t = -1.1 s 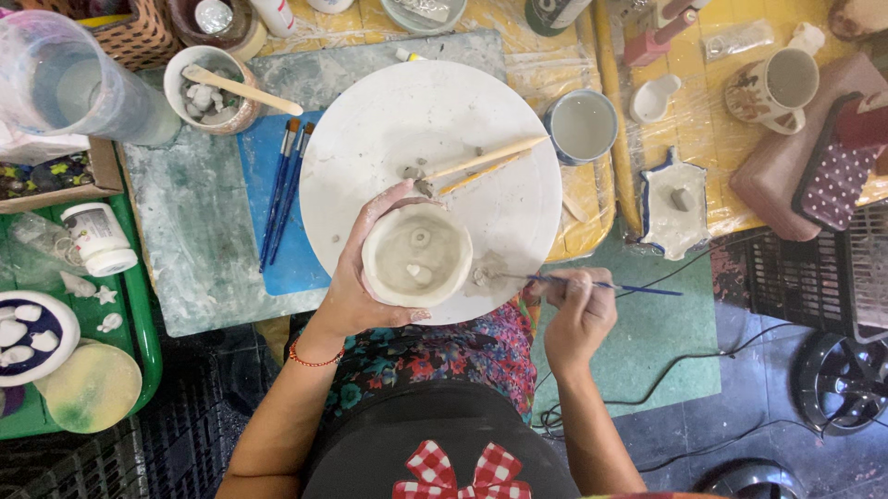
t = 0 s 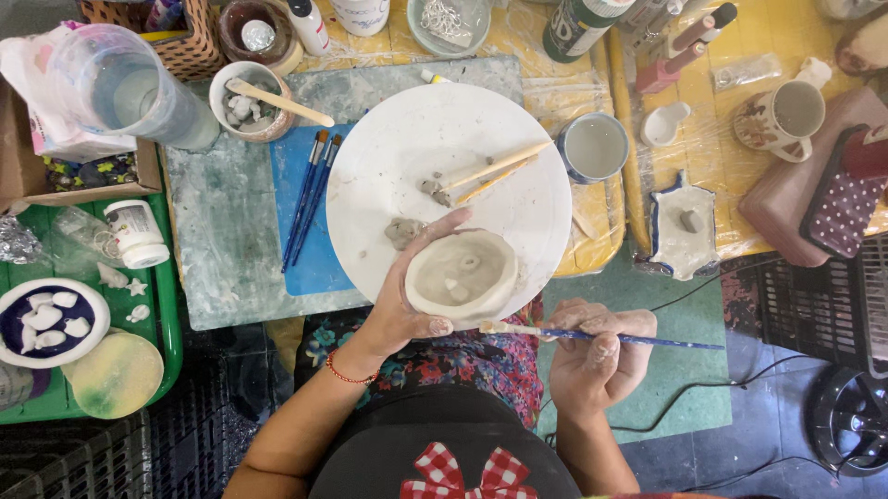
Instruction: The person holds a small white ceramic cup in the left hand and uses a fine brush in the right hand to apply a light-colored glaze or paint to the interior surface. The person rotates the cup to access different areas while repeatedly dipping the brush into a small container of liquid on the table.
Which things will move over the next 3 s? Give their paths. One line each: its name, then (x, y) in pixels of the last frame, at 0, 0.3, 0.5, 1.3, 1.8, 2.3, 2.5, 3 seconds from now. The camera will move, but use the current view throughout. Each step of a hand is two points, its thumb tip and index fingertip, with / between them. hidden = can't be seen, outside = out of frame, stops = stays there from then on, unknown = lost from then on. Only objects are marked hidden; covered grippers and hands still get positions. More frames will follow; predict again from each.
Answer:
blue-handled paintbrush: (602, 337) (619, 339) (606, 344) (631, 337) (650, 326) (643, 303) (624, 327) (677, 323)
left hand: (445, 327)/(464, 218) (448, 330)/(472, 222) (449, 333)/(472, 221) (447, 322)/(467, 218) (435, 315)/(471, 221) (441, 323)/(475, 221) (449, 322)/(486, 222) (455, 327)/(487, 225)
right hand: (611, 342)/(598, 326) (636, 340)/(629, 326) (614, 349)/(606, 329) (614, 339)/(610, 319) (654, 331)/(645, 317) (645, 292)/(633, 299) (632, 313)/(622, 316) (661, 311)/(653, 312)

